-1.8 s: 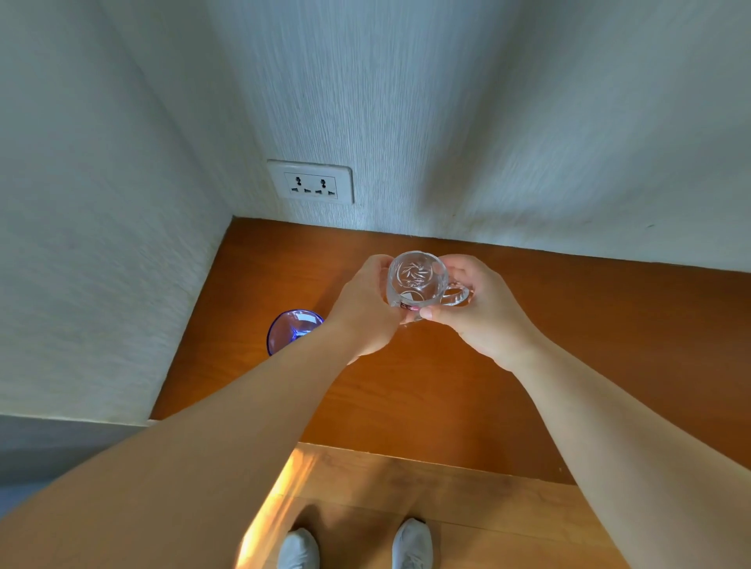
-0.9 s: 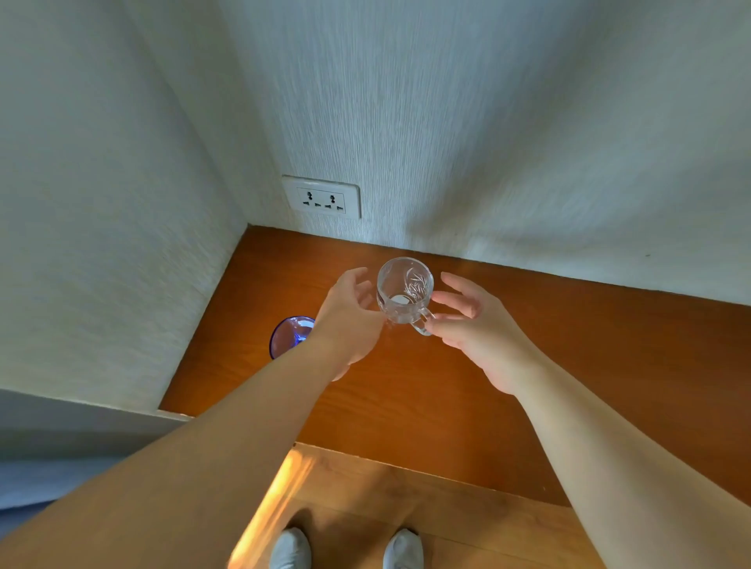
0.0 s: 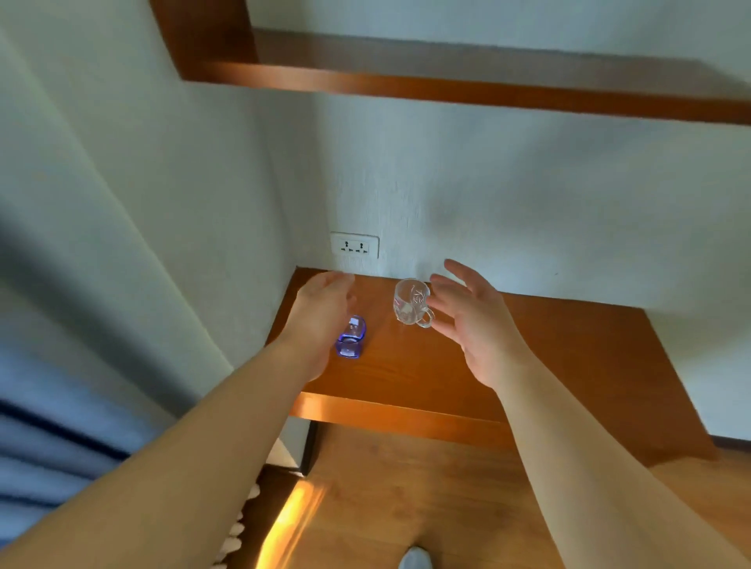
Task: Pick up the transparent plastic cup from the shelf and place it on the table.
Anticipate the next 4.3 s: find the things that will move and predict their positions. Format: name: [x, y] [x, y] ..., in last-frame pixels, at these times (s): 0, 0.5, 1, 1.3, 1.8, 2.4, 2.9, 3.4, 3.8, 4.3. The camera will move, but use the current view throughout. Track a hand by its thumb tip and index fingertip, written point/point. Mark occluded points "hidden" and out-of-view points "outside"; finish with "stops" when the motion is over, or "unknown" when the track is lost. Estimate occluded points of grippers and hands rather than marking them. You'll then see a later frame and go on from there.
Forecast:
left hand: [350, 279]/[349, 276] [145, 4]/[202, 43] unknown
right hand: [427, 290]/[440, 262] [385, 24]/[397, 5] unknown

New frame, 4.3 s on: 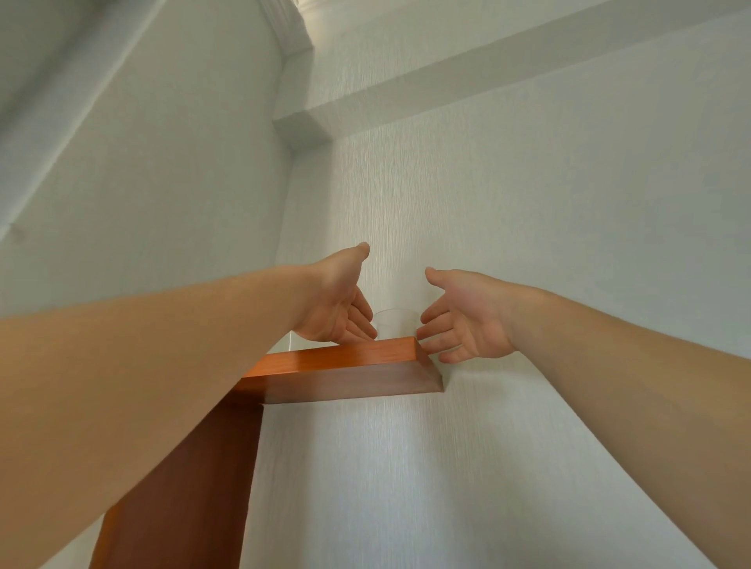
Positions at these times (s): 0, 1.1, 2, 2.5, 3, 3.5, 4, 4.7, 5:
transparent plastic cup: [397, 324] [400, 304] [412, 277] [364, 270] [306, 289] [337, 520] hidden hidden hidden
left hand: [369, 251]/[365, 323] [365, 235]/[374, 285] [352, 220]/[384, 257] [331, 242]/[325, 238] [257, 255]/[265, 265] [273, 492]/[283, 442] unknown
right hand: [428, 274]/[428, 321] [436, 255]/[422, 291] [450, 236]/[436, 257] [372, 251]/[405, 225] [293, 262]/[357, 234] [335, 542]/[385, 440] unknown

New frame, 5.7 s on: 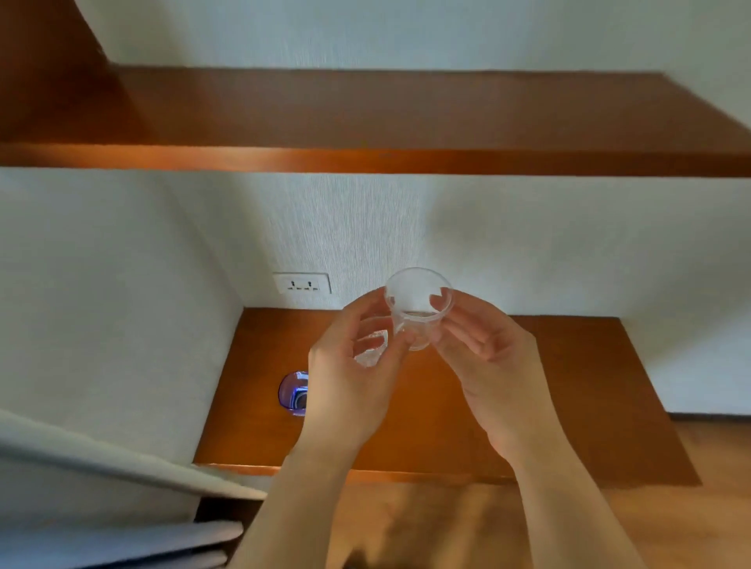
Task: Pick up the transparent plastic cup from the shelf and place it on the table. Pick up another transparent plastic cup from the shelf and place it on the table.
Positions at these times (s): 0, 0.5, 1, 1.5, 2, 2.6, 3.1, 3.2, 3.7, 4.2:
transparent plastic cup: [418, 305] [433, 344] [461, 356] [455, 351] [445, 340] [442, 340] [445, 341] [445, 341] [445, 341] hidden
left hand: [413, 330]/[389, 284] [430, 372]/[417, 331] [453, 382]/[442, 348] [444, 380]/[438, 350] [433, 369]/[432, 340] [428, 370]/[428, 342] [424, 361]/[418, 342] [424, 359]/[419, 345] [403, 356]/[402, 350] [313, 387]/[332, 360]
right hand: [430, 325]/[430, 290] [442, 370]/[445, 338] [467, 386]/[468, 352] [452, 369]/[459, 343] [443, 357]/[447, 331] [451, 360]/[446, 335] [460, 358]/[465, 339] [467, 355]/[472, 341] [486, 340]/[468, 332] [435, 350]/[410, 326]

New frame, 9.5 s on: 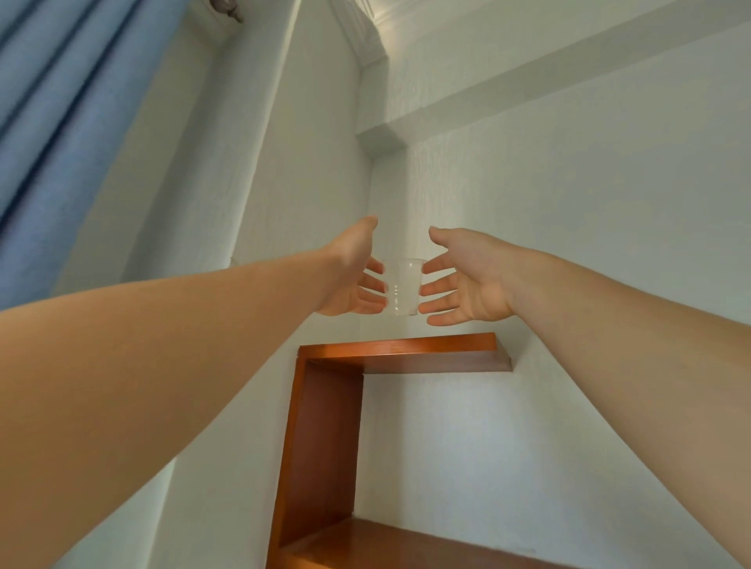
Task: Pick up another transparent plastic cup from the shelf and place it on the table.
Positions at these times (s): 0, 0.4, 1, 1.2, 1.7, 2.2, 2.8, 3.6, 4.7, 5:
transparent plastic cup: [402, 286] [400, 303] [300, 456] outside outside outside hidden hidden hidden hidden
left hand: [375, 224]/[384, 274] [369, 231]/[386, 289] [278, 336]/[324, 407] [258, 436]/[318, 517] outside outside unknown
right hand: [430, 235]/[422, 275] [434, 247]/[422, 291] [377, 361]/[365, 414] [398, 476]/[374, 530] outside outside unknown

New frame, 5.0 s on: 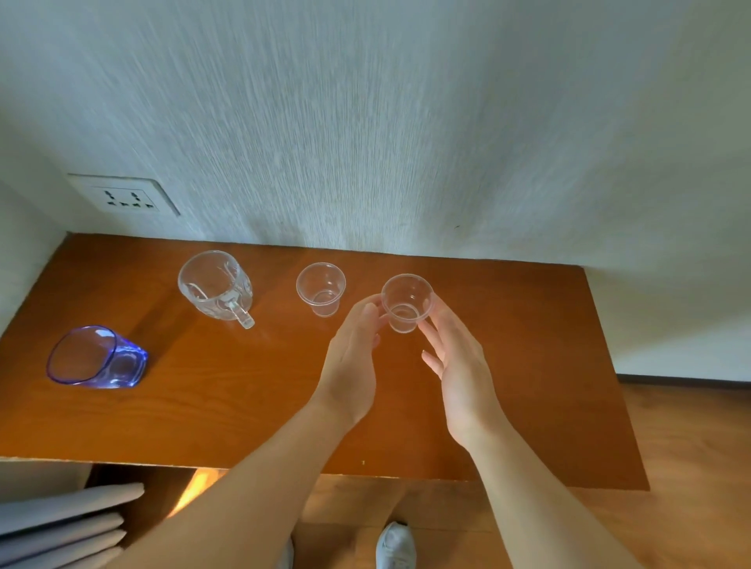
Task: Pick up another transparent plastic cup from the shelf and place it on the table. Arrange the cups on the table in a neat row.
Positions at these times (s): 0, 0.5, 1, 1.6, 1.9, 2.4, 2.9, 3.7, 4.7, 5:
transparent plastic cup: [406, 303] [414, 293] [417, 295] [420, 290] stops
left hand: [373, 298]/[399, 290] [383, 285]/[409, 282] [387, 289]/[413, 286] [392, 282]/[410, 283] [373, 288]/[386, 288] [324, 297]/[349, 295] [254, 332]/[299, 317] unknown
right hand: [434, 302]/[423, 282] [446, 289]/[429, 274] [451, 291]/[431, 278] [453, 289]/[434, 274] [474, 292]/[458, 282] [471, 305]/[447, 290] [456, 314]/[434, 292] unknown

